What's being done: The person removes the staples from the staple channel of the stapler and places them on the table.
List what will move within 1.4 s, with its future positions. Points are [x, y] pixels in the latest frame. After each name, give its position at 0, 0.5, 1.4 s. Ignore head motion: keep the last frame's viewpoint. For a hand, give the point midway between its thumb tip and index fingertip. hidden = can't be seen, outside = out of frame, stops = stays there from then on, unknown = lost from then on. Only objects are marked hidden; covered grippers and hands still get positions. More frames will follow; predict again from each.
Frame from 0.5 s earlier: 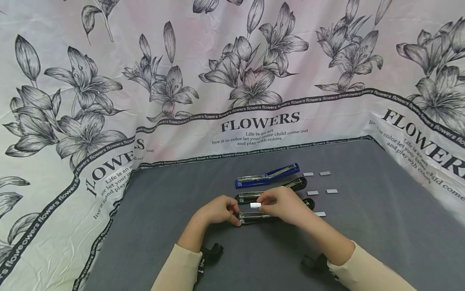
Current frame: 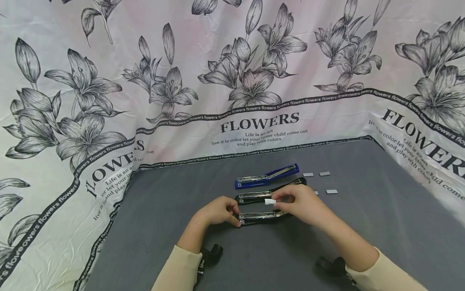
silver staple strip: [270, 201] [284, 201] [326, 192]
right hand: [276, 202] [289, 201] [331, 192]

